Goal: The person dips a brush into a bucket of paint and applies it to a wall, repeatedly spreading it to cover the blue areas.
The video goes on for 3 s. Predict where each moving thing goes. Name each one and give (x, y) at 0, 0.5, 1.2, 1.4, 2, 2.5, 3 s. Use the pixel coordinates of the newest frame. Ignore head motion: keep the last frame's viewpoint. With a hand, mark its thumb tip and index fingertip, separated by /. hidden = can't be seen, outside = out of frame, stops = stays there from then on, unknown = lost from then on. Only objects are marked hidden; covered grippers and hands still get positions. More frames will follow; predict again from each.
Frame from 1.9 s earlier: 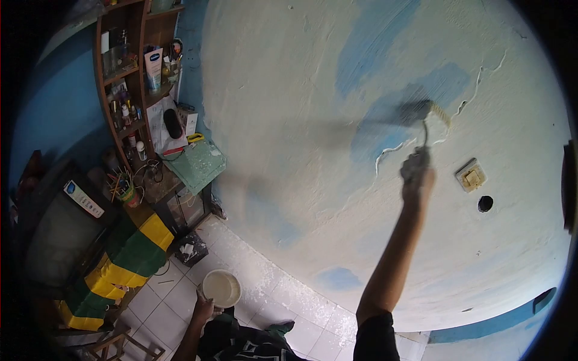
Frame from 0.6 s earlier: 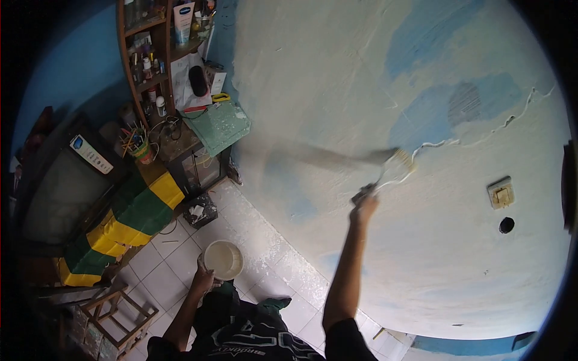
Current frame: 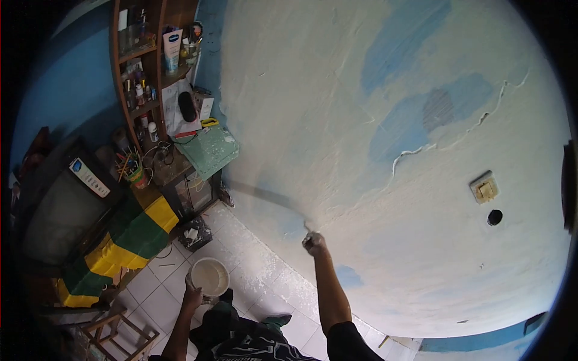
wide white paintbrush: (312, 227) (453, 153) (316, 235) (350, 203) (473, 89) (318, 228) (458, 61)
small white paint bucket: (209, 277) (217, 276) (207, 272) (201, 270) (195, 276) (185, 284) (182, 278)
left hand: (197, 288)/(188, 275) (208, 286)/(198, 270) (200, 284)/(189, 268) (193, 283)/(183, 269) (187, 287)/(177, 274) (179, 297)/(167, 285) (176, 293)/(164, 282)
right hand: (312, 230)/(309, 232) (443, 176)/(435, 176) (317, 235)/(314, 242) (352, 206)/(348, 212) (454, 99)/(449, 104) (318, 227)/(314, 229) (476, 79)/(475, 80)

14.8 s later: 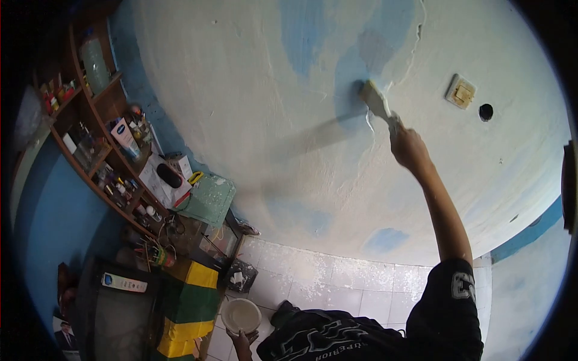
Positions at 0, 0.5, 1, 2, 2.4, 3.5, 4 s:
wide white paintbrush: (379, 106) (390, 149) (375, 127) (375, 125) (377, 191) (313, 186) hidden
small white paint bucket: (241, 317) (244, 321) (243, 314) (236, 318) (238, 328) (241, 308) (237, 302)
left hand: (242, 329)/(228, 325) (245, 334)/(232, 331) (244, 327)/(230, 323) (236, 332)/(224, 329) (241, 340)/(231, 339) (240, 321)/(227, 316) (237, 316)/(225, 311)
right hand: (394, 132)/(397, 115) (406, 162)/(402, 147) (395, 151)/(389, 140) (393, 139)/(390, 133) (388, 191)/(386, 188) (310, 195)/(307, 198) outside

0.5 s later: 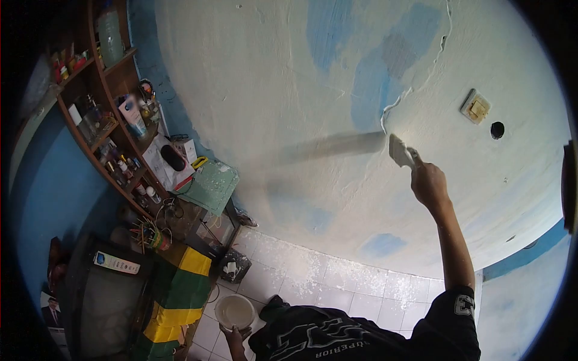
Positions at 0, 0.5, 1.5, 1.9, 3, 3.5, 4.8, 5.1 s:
wide white paintbrush: (403, 154) (390, 131) (390, 128) (383, 194) (320, 183) hidden hidden hidden
small white paint bucket: (235, 312) (235, 305) (227, 309) (228, 319) (233, 299) (230, 293) stops
left hand: (235, 326)/(221, 321) (234, 318)/(221, 313) (226, 323)/(214, 319) (230, 331)/(219, 329) (231, 312)/(218, 306) (229, 307)/(216, 301) (223, 305)/(210, 298) unknown
right hand: (417, 169)/(414, 153) (407, 156)/(402, 145) (407, 145)/(404, 138) (394, 196)/(393, 193) (316, 191)/(312, 194) outside outside unknown

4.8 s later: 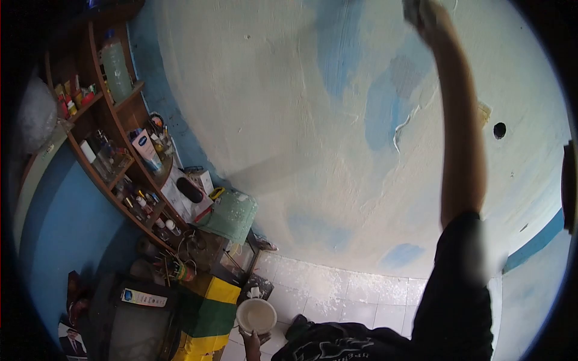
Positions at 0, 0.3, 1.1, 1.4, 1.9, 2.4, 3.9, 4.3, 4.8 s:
wide white paintbrush: hidden hidden (344, 221) (368, 6) (322, 149) (342, 144) (363, 22) (342, 69) (316, 130)
small white paint bucket: (256, 317) (257, 318) (259, 322) (268, 322) (270, 323) (259, 323) (258, 319) (265, 310) (295, 276)

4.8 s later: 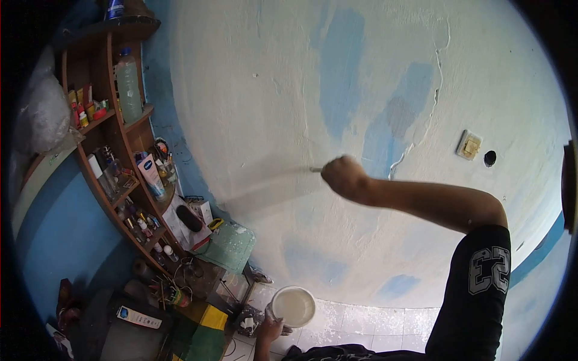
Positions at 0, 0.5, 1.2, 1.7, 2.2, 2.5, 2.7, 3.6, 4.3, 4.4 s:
wide white paintbrush: (317, 170) (314, 169) (309, 169) (336, 279) (384, 248) (412, 203) (415, 171) (392, 189) (407, 166) (394, 190)
small white paint bucket: (293, 307) (298, 318) (291, 335) (294, 341) stops
left hand: (283, 320)/(271, 307) (288, 331)/(274, 321) (281, 348)/(268, 336) (288, 356)/(272, 345) (291, 356)/(275, 345) stops
right hand: (336, 176)/(333, 170) outside (316, 191)/(321, 185) (355, 290)/(349, 292) (388, 268)/(381, 266) (416, 224)/(413, 223) (418, 197)/(417, 195) (392, 209)/(384, 211) (401, 191)/(397, 196) (387, 211)/(384, 216)

